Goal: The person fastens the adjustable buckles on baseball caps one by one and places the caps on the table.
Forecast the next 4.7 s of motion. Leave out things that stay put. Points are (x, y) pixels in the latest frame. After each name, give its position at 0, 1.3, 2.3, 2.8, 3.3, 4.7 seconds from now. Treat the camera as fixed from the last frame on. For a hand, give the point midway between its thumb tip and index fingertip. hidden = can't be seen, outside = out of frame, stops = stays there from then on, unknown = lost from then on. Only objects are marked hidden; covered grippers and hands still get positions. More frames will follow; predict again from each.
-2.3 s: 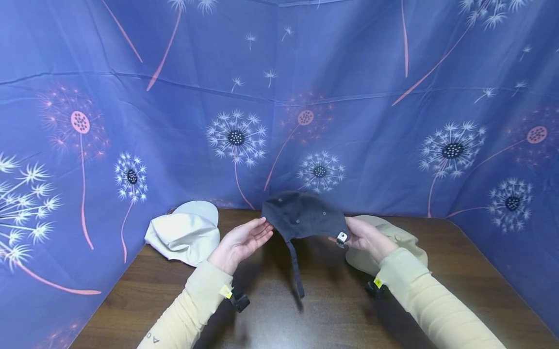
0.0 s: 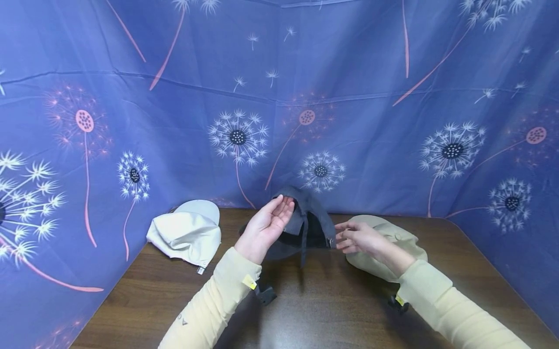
dark navy baseball cap: (301, 223) (302, 225) (304, 223) (304, 225) (305, 226) (315, 232)
right hand: (345, 232) (337, 242) (353, 230) (355, 234) (357, 228) (360, 197)

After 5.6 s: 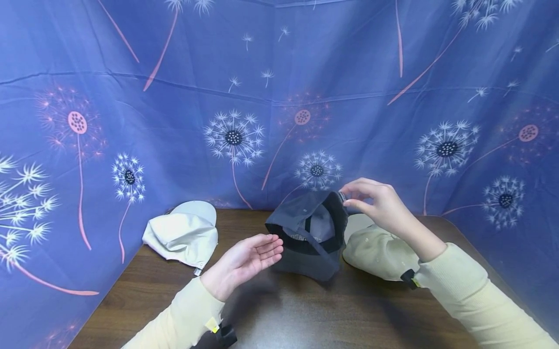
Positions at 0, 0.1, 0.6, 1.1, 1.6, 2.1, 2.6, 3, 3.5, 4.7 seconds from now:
dark navy baseball cap: (308, 233) (308, 233) (309, 234) (308, 235) (304, 223) (303, 223) (303, 223) (303, 222) (307, 223) (306, 243)
left hand: (278, 239) (281, 239) (297, 227) (328, 238) (343, 259) (337, 267) (331, 264) (333, 260) (340, 248) (318, 212)

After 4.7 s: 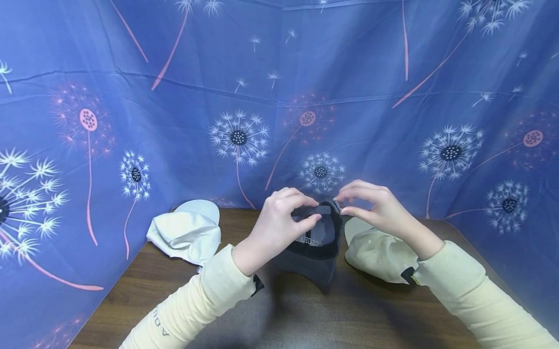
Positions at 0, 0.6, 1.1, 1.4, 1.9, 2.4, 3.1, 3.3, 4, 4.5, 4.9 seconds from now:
left hand: (324, 212) (327, 208) (330, 210) (331, 211) (333, 211) (332, 211) (335, 212) (336, 212) (329, 212) stops

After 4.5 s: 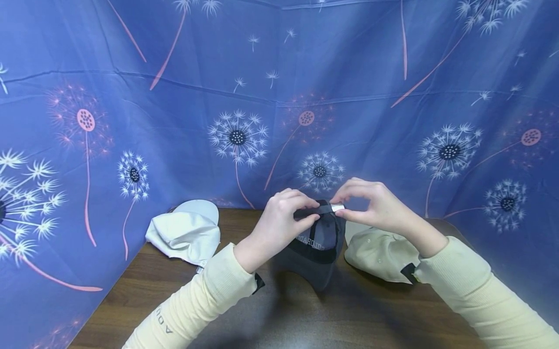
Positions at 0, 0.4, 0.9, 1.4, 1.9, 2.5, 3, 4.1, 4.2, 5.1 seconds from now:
left hand: (324, 212) (326, 212) (330, 210) (330, 211) (324, 211) (328, 211) (331, 210) (336, 209) (336, 208) (323, 199)
right hand: (342, 210) (342, 210) (341, 210) (340, 210) (342, 210) (340, 210) (337, 210) (336, 210) (336, 209) (329, 204)

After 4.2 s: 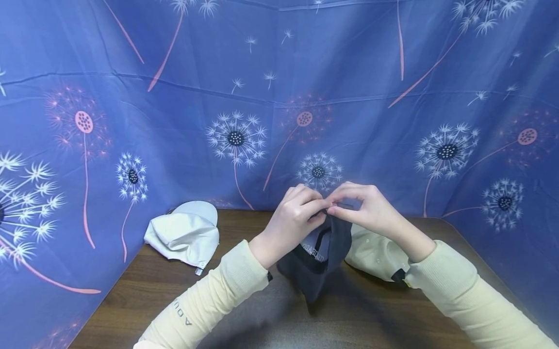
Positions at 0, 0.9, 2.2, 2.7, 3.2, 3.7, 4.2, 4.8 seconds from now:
left hand: (334, 208) (321, 199) (320, 209) (303, 227) (295, 236) (294, 239) (294, 240) (285, 242)
right hand: (334, 209) (326, 204) (335, 199) (337, 198) (338, 198) (338, 199) (339, 201) (342, 193)

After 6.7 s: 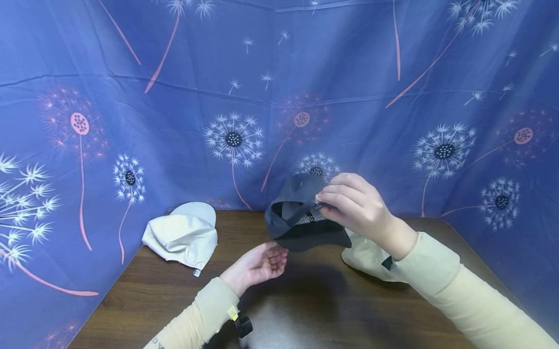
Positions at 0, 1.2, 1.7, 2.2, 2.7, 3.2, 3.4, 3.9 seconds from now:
dark navy baseball cap: (303, 213) (291, 225) (293, 219) (291, 213) (292, 219) (298, 221) (300, 222) (302, 223)
left hand: (287, 250) (255, 216) (254, 202) (254, 194) (259, 195) (267, 195) (268, 196) (271, 200)
right hand: (324, 202) (337, 250) (339, 252) (341, 249) (348, 212) (339, 207) (338, 209) (340, 217)

